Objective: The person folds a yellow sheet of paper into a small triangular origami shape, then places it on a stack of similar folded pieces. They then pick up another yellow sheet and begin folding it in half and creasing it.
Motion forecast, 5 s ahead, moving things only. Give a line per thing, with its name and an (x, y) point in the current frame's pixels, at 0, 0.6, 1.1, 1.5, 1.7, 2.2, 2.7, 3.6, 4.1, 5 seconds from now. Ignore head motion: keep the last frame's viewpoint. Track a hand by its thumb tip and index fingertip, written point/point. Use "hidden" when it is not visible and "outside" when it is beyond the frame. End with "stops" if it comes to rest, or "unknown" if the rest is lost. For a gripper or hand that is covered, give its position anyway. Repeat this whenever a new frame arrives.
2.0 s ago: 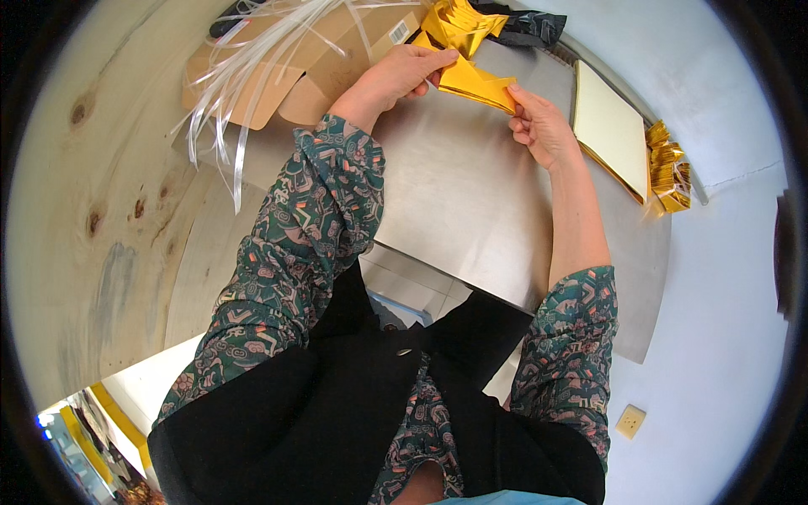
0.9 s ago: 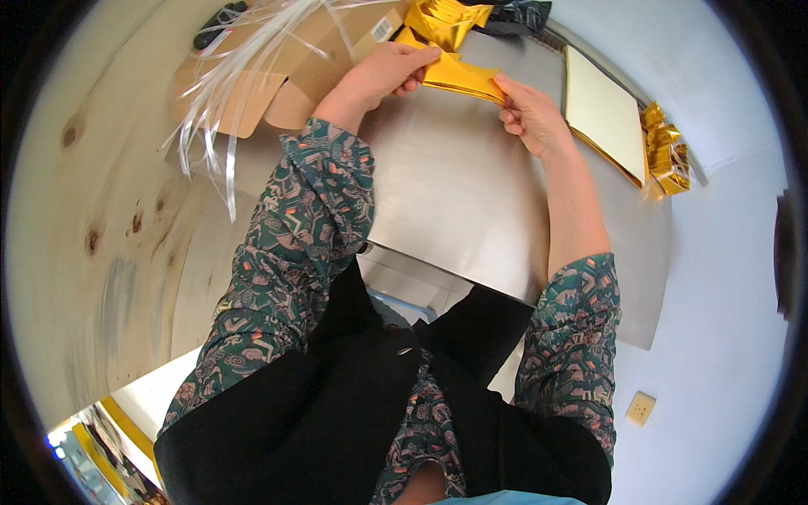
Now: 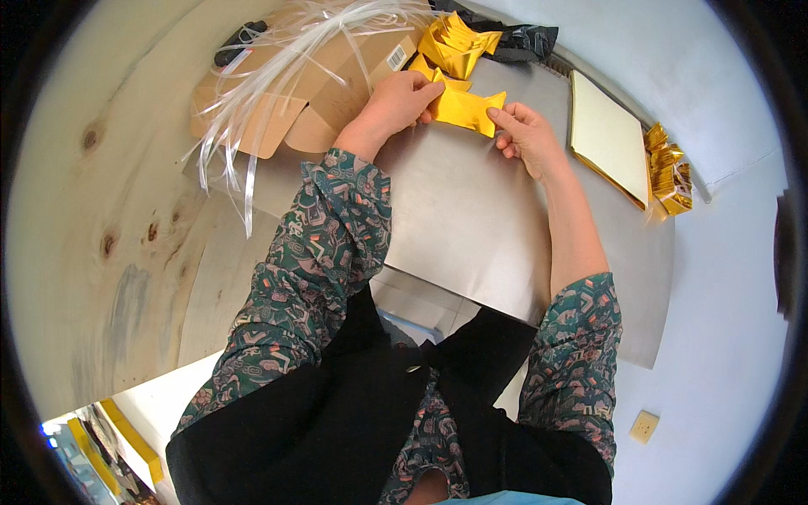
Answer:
folded gold paper ingot: (465, 109) (469, 104) (473, 90) (470, 83) (470, 83) (470, 85) (466, 87) (462, 90) (468, 97) (463, 88)
left hand: (442, 85)/(433, 96) (444, 88)/(429, 90) (446, 86)/(426, 73) (447, 80)/(427, 56) (446, 77)/(422, 51) (452, 71)/(418, 44) (455, 72)/(422, 38) (442, 65)/(418, 43) (449, 75)/(436, 43) (469, 107)/(449, 69)
right hand: (489, 106)/(494, 120) (483, 104)/(488, 111) (484, 96)/(485, 92) (478, 90)/(491, 78) (482, 89)/(499, 78) (473, 90)/(473, 81) (465, 83)/(472, 82) (573, 153)/(576, 139) (569, 161)/(568, 155) (565, 162)/(563, 156)

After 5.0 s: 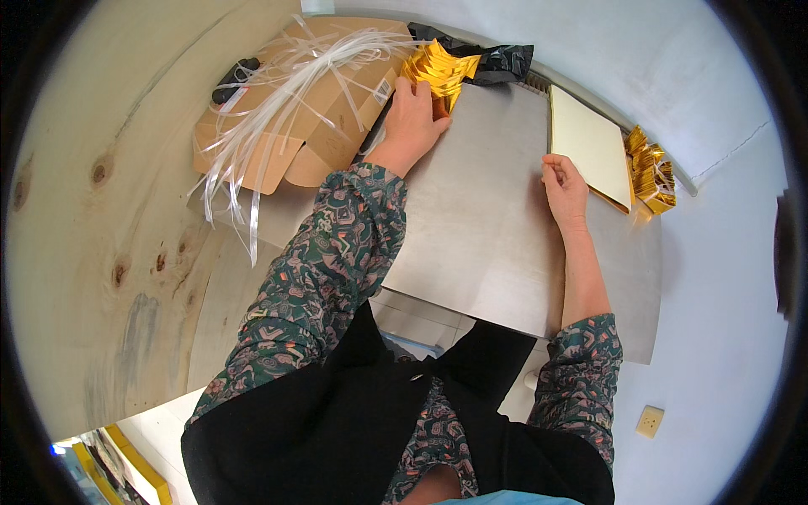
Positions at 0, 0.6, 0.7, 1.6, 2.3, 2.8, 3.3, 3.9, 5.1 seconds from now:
folded gold paper ingot: (441, 105) (438, 101) (438, 101) (436, 99) (421, 93) stops
gold foil sheet with cream back: (590, 144) (590, 144) (590, 144) (592, 144) (596, 142) (598, 142) (598, 141) (556, 155) (534, 228)
left hand: (448, 121)/(426, 88) (445, 117)/(421, 81) (445, 117)/(421, 81) (455, 111)/(437, 79) (462, 122)/(452, 98) (462, 121)/(454, 104) (462, 122)/(456, 107) (475, 117)/(471, 103) (534, 186)/(534, 178)
right hand: (545, 165)/(543, 158) (546, 164)/(544, 157) (549, 162)/(548, 156) (555, 169)/(564, 158) (575, 160)/(577, 159) (581, 160)/(582, 159) (583, 160)/(586, 159) (554, 201)/(550, 191) (577, 225)/(578, 218)

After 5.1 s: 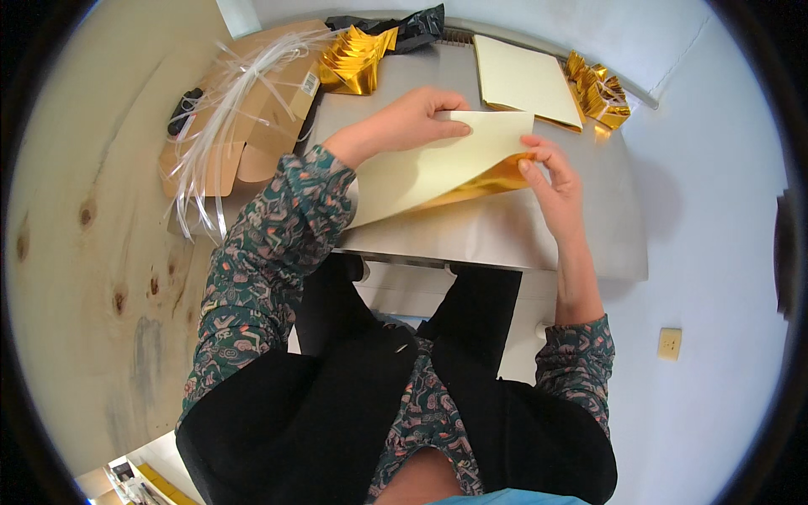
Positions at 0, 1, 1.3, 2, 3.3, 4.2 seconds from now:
gold foil sheet with cream back: (439, 164) (436, 138) (438, 142) (442, 146) (445, 145) (453, 139)
left hand: (466, 134)/(467, 128) (445, 101)/(444, 93) (455, 107)/(447, 98) (452, 122)/(443, 117) (460, 120)/(445, 120) (442, 127)/(438, 114)
right hand: (521, 162)/(521, 155) (509, 95)/(513, 93) (504, 97)/(509, 93) (507, 109)/(508, 105) (511, 106)/(510, 105) (541, 96)/(536, 93)

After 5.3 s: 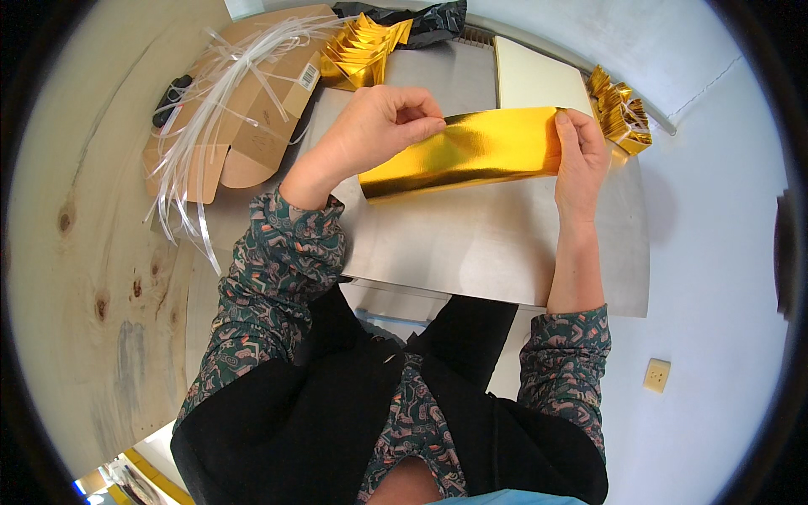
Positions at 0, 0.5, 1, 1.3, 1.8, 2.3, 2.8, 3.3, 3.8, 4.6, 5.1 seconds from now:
gold foil sheet with cream back: (460, 149) (452, 176) (449, 174) (448, 175) (449, 176) (446, 178) (454, 179) (447, 177) (444, 175) (447, 176) (451, 181)
left hand: (439, 127)/(435, 127) (432, 150)/(424, 153) (427, 156)/(420, 147) (435, 155)/(444, 147) (443, 172)/(450, 158) (447, 183)/(455, 156) (447, 188)/(455, 153) (449, 193)/(453, 150) (450, 194)/(455, 152) (455, 202)/(463, 166) (454, 205)/(463, 167)
right hand: (562, 116)/(556, 114) (522, 140)/(522, 150) (513, 148)/(515, 156) (512, 148)/(513, 156) (514, 151)/(516, 157) (494, 154)/(500, 143) (436, 244)/(458, 194) (519, 218)/(533, 194) (465, 167)/(467, 133) unknown

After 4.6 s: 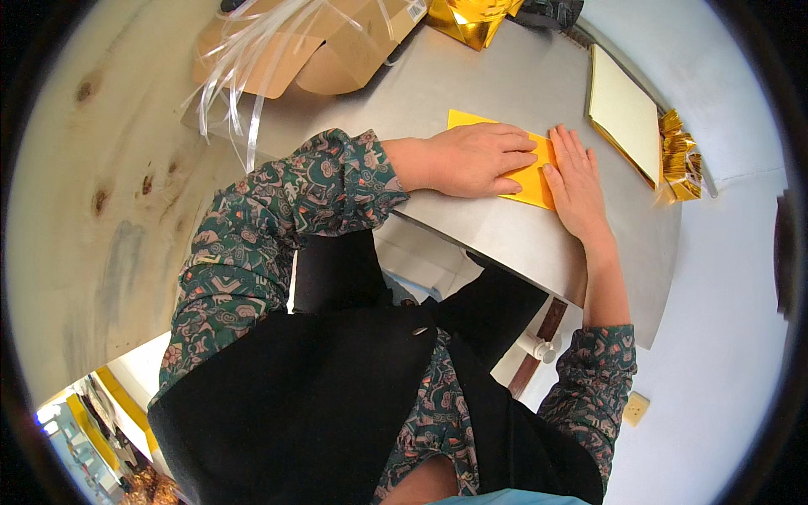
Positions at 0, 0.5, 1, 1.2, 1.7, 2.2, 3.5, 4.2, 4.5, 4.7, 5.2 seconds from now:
gold foil sheet with cream back: (511, 160) (514, 167) (516, 168) (516, 168) (520, 174) (518, 174) (514, 169) (519, 171) (519, 171) (522, 173) (526, 174)
left hand: (514, 189)/(530, 156) (512, 192)/(531, 157) (479, 143)/(482, 106) (481, 144)/(483, 114) (520, 172)/(530, 146) (501, 177)/(521, 148) (535, 150)/(532, 128) (535, 149)/(535, 133) (533, 151)/(534, 134) (534, 153)/(535, 136) (537, 151)/(541, 136)

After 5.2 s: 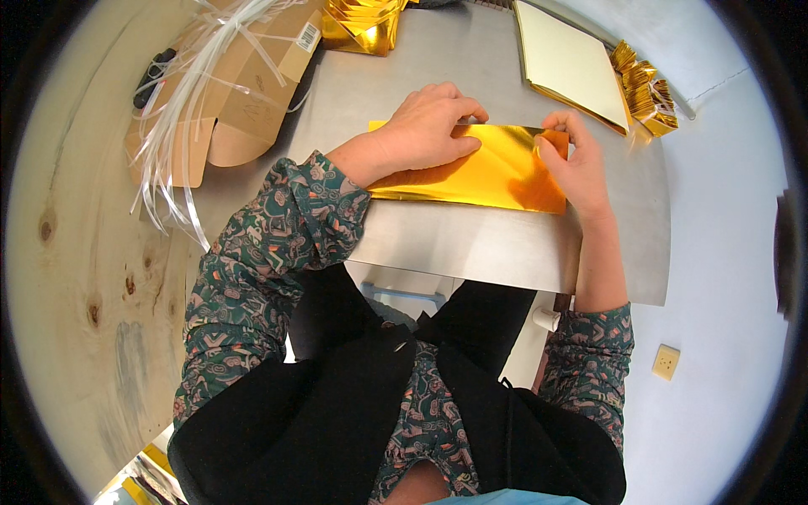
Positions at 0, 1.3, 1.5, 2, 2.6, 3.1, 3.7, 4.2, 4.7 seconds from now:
gold foil sheet with cream back: (470, 165) (473, 157) (470, 158) (471, 161) (466, 161) (463, 156) stops
left hand: (474, 138)/(474, 121) (473, 123)/(469, 121) (474, 123)/(469, 115) (473, 128)/(481, 117) (469, 142)/(489, 134) (477, 158)/(482, 127) (440, 167)/(459, 130) (509, 258)/(506, 178) (455, 255)/(449, 183)
right hand: (540, 141)/(544, 128) (559, 121)/(558, 123) (554, 124)/(554, 128) (547, 133)/(547, 134) (510, 153)/(501, 126) (497, 157)/(493, 116) (501, 153)/(495, 114) stops

